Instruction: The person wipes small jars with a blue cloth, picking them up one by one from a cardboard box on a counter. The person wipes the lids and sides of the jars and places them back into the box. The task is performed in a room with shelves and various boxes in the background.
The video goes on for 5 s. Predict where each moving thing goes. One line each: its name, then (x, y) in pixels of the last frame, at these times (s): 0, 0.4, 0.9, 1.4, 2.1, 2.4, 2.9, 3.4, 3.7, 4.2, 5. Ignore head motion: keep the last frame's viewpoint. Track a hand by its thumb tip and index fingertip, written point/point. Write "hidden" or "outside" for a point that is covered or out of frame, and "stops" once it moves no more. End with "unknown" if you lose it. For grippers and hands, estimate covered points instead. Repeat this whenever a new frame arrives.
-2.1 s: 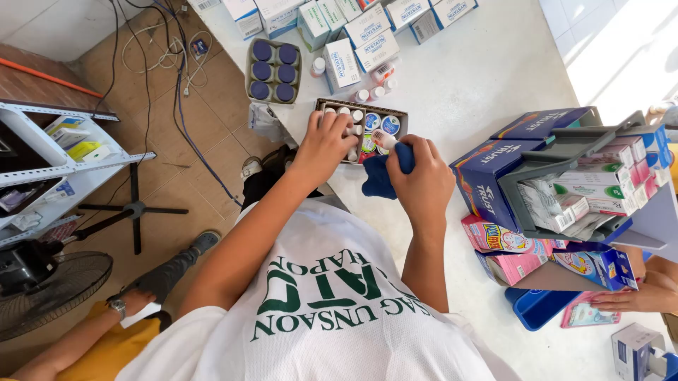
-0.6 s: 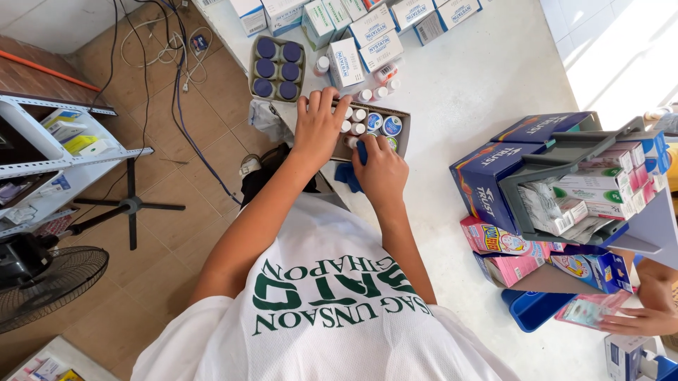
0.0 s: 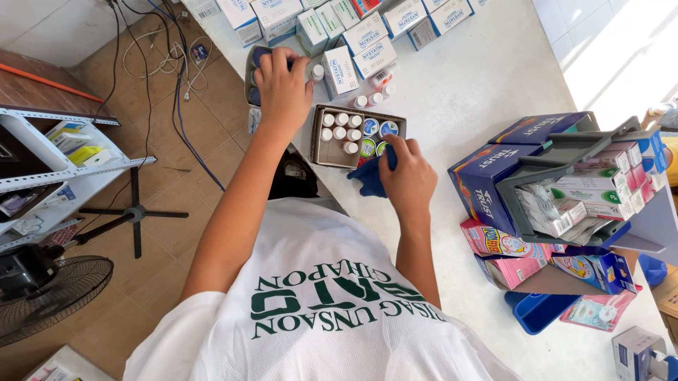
blue cloth: (372, 176) (374, 153) (367, 154) (354, 188) (345, 185) (384, 162) (393, 137) (382, 176) (360, 194) (344, 189) (348, 191)
small white-capped bottle: (317, 73) (316, 74) (337, 141) (322, 148) (323, 148) hidden hidden hidden (332, 138) stops
small white-capped bottle: (359, 102) (359, 102) (359, 102) (342, 153) (344, 141) stops
small white-capped bottle: (375, 98) (375, 98) (375, 98) (375, 98) (375, 98) (375, 98) (358, 119) (338, 145) (330, 159) hidden hidden
small white-capped bottle: (388, 91) (388, 91) (388, 91) (388, 91) (388, 91) (388, 91) (380, 114) (369, 143) (349, 159) stops
left hand: (309, 82)/(307, 60) (316, 79)/(313, 67) (338, 151)/(335, 138) (319, 156)/(319, 146) (322, 157)/(322, 137) (354, 141)/(356, 116) (380, 85)/(381, 85) (337, 153)/(341, 142) (334, 166)/(331, 154) (334, 170)/(330, 162) (326, 157)/(329, 160)
right hand: (386, 154)/(387, 137) (377, 112)/(377, 95) (367, 111)/(368, 96) (350, 168)/(349, 153) (354, 162)/(355, 149) (401, 134)/(408, 128) (394, 87)/(395, 74) (383, 157)/(384, 138) (360, 175)/(361, 159) (346, 173)/(349, 159) (350, 178)/(349, 156)

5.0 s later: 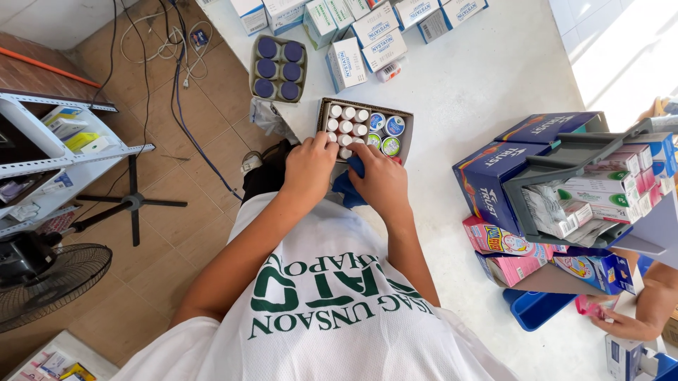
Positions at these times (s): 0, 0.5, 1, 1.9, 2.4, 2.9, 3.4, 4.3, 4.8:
blue cloth: (349, 184) (419, 116) (412, 114) (355, 170) (350, 174) (414, 176) (430, 187) (416, 172) (438, 155)
small white-capped bottle: (345, 152) (357, 139) (357, 139) hidden hidden hidden hidden hidden hidden
small white-capped bottle: (389, 72) (389, 72) (397, 66) (348, 142) (345, 139) (351, 138) (357, 137) (357, 137) hidden
small red-capped jar: hidden (401, 152) (401, 152) (401, 152) (401, 152) (401, 152) (401, 152) (414, 146) (422, 134)
left hand: (327, 150)/(330, 152) (341, 135)/(345, 122) (335, 134)/(338, 121) (339, 145)/(329, 135) (336, 144)/(328, 136) (382, 148)/(386, 136) (411, 139)/(410, 141) (414, 147)/(410, 139) (431, 140)/(428, 128)
right hand: (351, 171)/(350, 149) (439, 74)/(438, 57) (420, 67)/(415, 57) (358, 150)/(358, 140) (351, 163)/(348, 145) (421, 166)/(435, 143) (427, 178)/(448, 151) (413, 169)/(445, 153) (422, 161)/(460, 136)

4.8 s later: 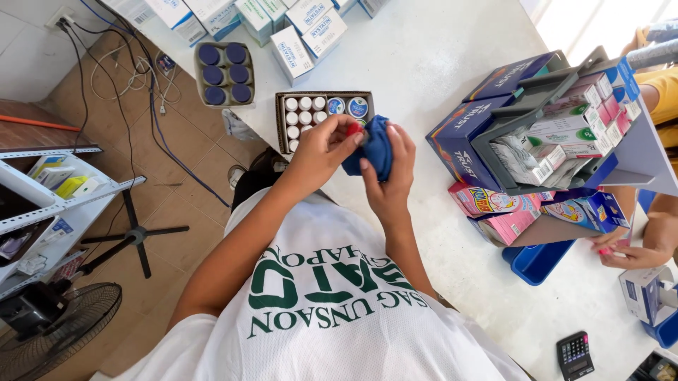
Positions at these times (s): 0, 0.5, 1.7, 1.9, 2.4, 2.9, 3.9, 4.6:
blue cloth: (372, 150) (300, 176) (237, 227) (246, 244) (249, 234) (246, 216) (249, 214) (251, 237)
small red-capped jar: (355, 131) (285, 152) (202, 213) (203, 220) (213, 213) (215, 202) (221, 202) (228, 214)
left hand: (361, 137)/(358, 125) (285, 156)/(292, 141) (194, 228)/(184, 212) (196, 233)/(186, 218) (213, 229)/(200, 206) (207, 213)/(200, 201) (203, 215)/(200, 196) (190, 225)/(215, 202)
right hand: (357, 160)/(388, 128) (278, 184)/(297, 130) (225, 226)/(223, 189) (248, 184)/(228, 213) (248, 191)/(245, 199) (223, 226)/(227, 175) (232, 234)/(249, 168) (248, 229)/(256, 200)

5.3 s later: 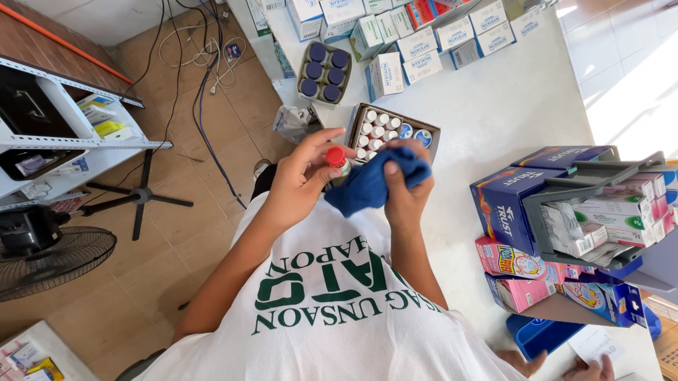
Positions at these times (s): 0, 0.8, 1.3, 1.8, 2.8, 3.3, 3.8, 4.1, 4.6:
blue cloth: (376, 180) (375, 173) (357, 179) (382, 176) (417, 191) (418, 193) (417, 199) (430, 179) (421, 179)
small red-capped jar: (337, 163) (344, 166) (345, 168) (368, 170) (420, 155) (414, 168) (413, 166) hidden hidden
left hand: (342, 167)/(344, 129) (349, 177)/(344, 158) (342, 175)/(344, 163) (366, 172)/(375, 160) (416, 164)/(426, 147) (411, 171)/(417, 159) (401, 156)/(406, 149) (394, 176)/(399, 154) (405, 173)/(410, 156)
right hand: (385, 164)/(387, 147) (374, 160)/(376, 147) (348, 162)/(356, 151) (374, 161)/(383, 152) (417, 188)/(421, 166) (415, 193)/(425, 162) (415, 197)/(419, 169) (426, 171)/(446, 154) (415, 175)/(436, 152)

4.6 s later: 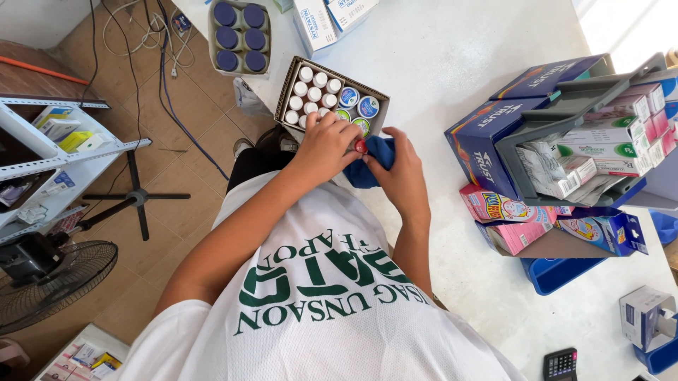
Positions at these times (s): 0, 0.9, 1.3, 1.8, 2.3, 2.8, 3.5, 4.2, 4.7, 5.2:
blue cloth: (371, 163) (391, 151) (360, 140) (359, 160) (358, 197) (363, 178) (359, 199) (364, 157) (345, 178) (333, 171)
small red-capped jar: (360, 147) (369, 141) (340, 118) (345, 148) (362, 164) (362, 158) (365, 170) (319, 151) (328, 165) (348, 158)
left hand: (359, 155)/(359, 136) (373, 149)/(378, 131) (343, 124)/(346, 106) (353, 150)/(353, 134) (373, 163)/(378, 149) (365, 156)/(378, 144) (358, 161)/(373, 152) (323, 148)/(349, 120) (337, 186)/(341, 122) (317, 163)/(342, 135)
right hand: (363, 160)/(382, 128) (403, 137)/(413, 119) (325, 169)/(363, 108) (332, 168)/(358, 121) (383, 148)/(359, 142) (395, 147)/(369, 140) (396, 160)/(367, 147) (344, 167)/(363, 135) (343, 170)/(347, 149) (311, 157)/(328, 147)

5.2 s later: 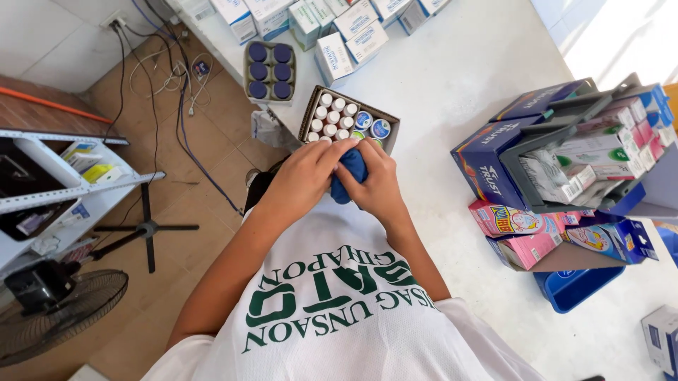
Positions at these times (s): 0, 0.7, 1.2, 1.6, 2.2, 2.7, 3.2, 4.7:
blue cloth: (349, 175) (392, 184) (387, 190) (388, 190) (389, 191) (395, 181) (382, 157) (346, 179)
small red-capped jar: (363, 161) (379, 158) (383, 159) (383, 158) (383, 158) (383, 158) hidden hidden
small red-capped jar: hidden hidden hidden hidden (371, 156) (373, 149) (367, 158) (316, 167)
left hand: (334, 167)/(357, 138) (376, 169)/(381, 153) (375, 166)/(374, 150) (364, 162)/(367, 145) (367, 165)/(363, 149) (376, 159)/(375, 142) (363, 156)/(361, 126) (319, 174)/(322, 146)
right hand: (328, 162)/(343, 153) (379, 182)/(387, 153) (376, 189)/(385, 155) (374, 190)/(380, 152) (376, 192)/(380, 155) (381, 187)/(387, 145) (357, 176)/(381, 133) (333, 187)/(346, 152)

